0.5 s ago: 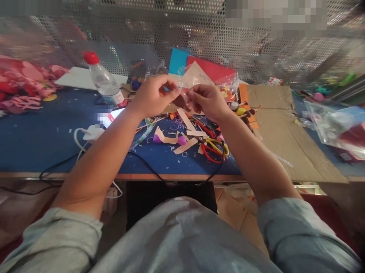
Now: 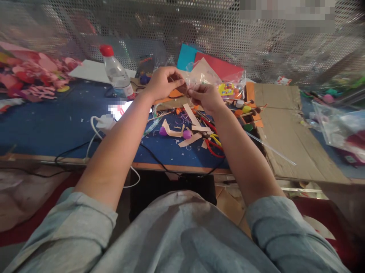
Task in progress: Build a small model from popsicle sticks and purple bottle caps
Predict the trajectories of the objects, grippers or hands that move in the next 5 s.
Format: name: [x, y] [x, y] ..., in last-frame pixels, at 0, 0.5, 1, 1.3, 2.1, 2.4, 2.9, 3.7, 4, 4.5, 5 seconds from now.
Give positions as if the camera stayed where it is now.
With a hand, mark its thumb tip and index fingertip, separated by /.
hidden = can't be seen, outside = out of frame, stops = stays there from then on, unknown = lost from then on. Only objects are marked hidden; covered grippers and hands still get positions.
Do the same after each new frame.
small clear plastic wrapper with brown piece: [184, 86] [181, 91] [178, 93] [181, 95] [185, 95] [184, 95] [186, 90] [186, 92] [186, 89] stops
left hand: [191, 81]/[182, 83] [179, 85]/[176, 85] [175, 87]/[174, 87] [183, 96]/[177, 89] [184, 96]/[180, 92] [185, 99]/[180, 91] [182, 92]/[177, 89] [183, 92]/[179, 94] [181, 90]/[177, 87] [179, 87]/[179, 86] [183, 98]/[180, 85]
right hand: [183, 90]/[191, 94] [191, 90]/[193, 96] [184, 99]/[186, 95] [185, 97]/[190, 92] [188, 95]/[185, 95] [190, 94]/[187, 94] [199, 91]/[196, 90] [197, 91]/[193, 94] [196, 92]/[191, 98] [192, 93]/[191, 103] [185, 98]/[187, 95]

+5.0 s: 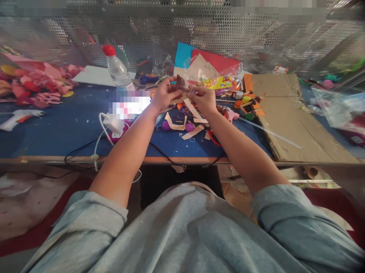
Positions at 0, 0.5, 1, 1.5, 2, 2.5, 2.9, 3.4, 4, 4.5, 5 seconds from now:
small clear plastic wrapper with brown piece: [182, 83] [186, 80] [185, 81] [185, 80] [184, 80] [179, 85] [182, 88] [183, 91] [182, 90] [182, 92] [185, 87]
left hand: [182, 92]/[178, 80] [180, 87]/[177, 79] [179, 85]/[174, 82] [176, 82]/[171, 80] [174, 83]/[173, 80] [172, 75]/[174, 80] [177, 80]/[175, 82] [182, 85]/[179, 87] [176, 79]/[175, 84] stops
right hand: [184, 91]/[186, 89] [190, 85]/[189, 92] [186, 88]/[186, 90] [191, 84]/[189, 88] [189, 87]/[187, 87] [186, 88]/[187, 92] [184, 90]/[185, 87] [181, 93]/[183, 93] [184, 91]/[184, 93] [185, 93]/[184, 98] [190, 85]/[189, 94]

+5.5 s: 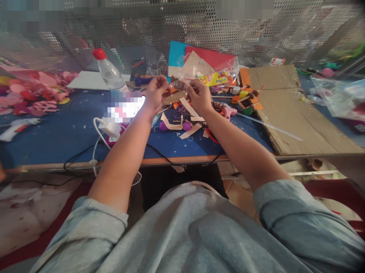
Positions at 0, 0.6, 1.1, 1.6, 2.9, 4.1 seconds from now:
left hand: [171, 80]/[165, 81] [161, 77]/[158, 79] [157, 74]/[157, 81] [160, 75]/[157, 78] [155, 76]/[152, 76] [160, 77]/[156, 76]
right hand: [187, 84]/[183, 90] [191, 81]/[184, 85] [190, 83]/[187, 83] [180, 89]/[182, 80] [193, 74]/[190, 82] [191, 76]/[188, 87]

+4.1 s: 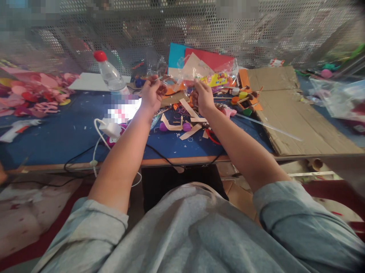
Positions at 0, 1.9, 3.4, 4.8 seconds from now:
small clear plastic wrapper with brown piece: [179, 83] [177, 89] [180, 93] [180, 91]
left hand: [160, 78]/[157, 78] [169, 78]/[167, 85] [181, 100]/[177, 89] [175, 87]/[174, 83]
right hand: [190, 78]/[188, 88] [184, 94]/[183, 95] [181, 95]/[178, 98] [185, 96]/[176, 91]

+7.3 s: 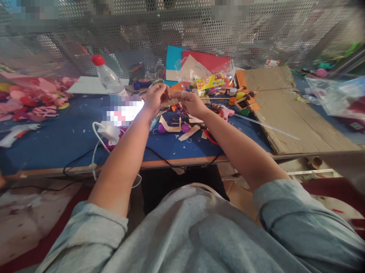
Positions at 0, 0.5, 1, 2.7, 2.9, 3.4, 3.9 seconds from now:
left hand: [168, 81]/[167, 89] [169, 86]/[169, 90] [165, 84]/[169, 90] [171, 91]/[170, 87] [168, 85]/[169, 86] [171, 90]/[169, 85] [167, 86]/[164, 82]

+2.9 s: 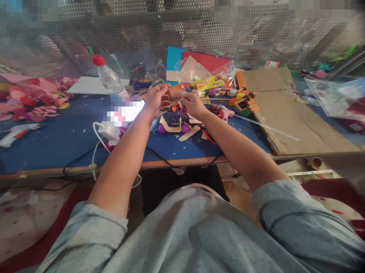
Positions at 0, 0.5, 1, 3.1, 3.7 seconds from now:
right hand: [177, 99]/[176, 101] [176, 93]/[178, 96] [178, 95]/[176, 97] [176, 96]/[176, 96] [188, 81]/[190, 87]

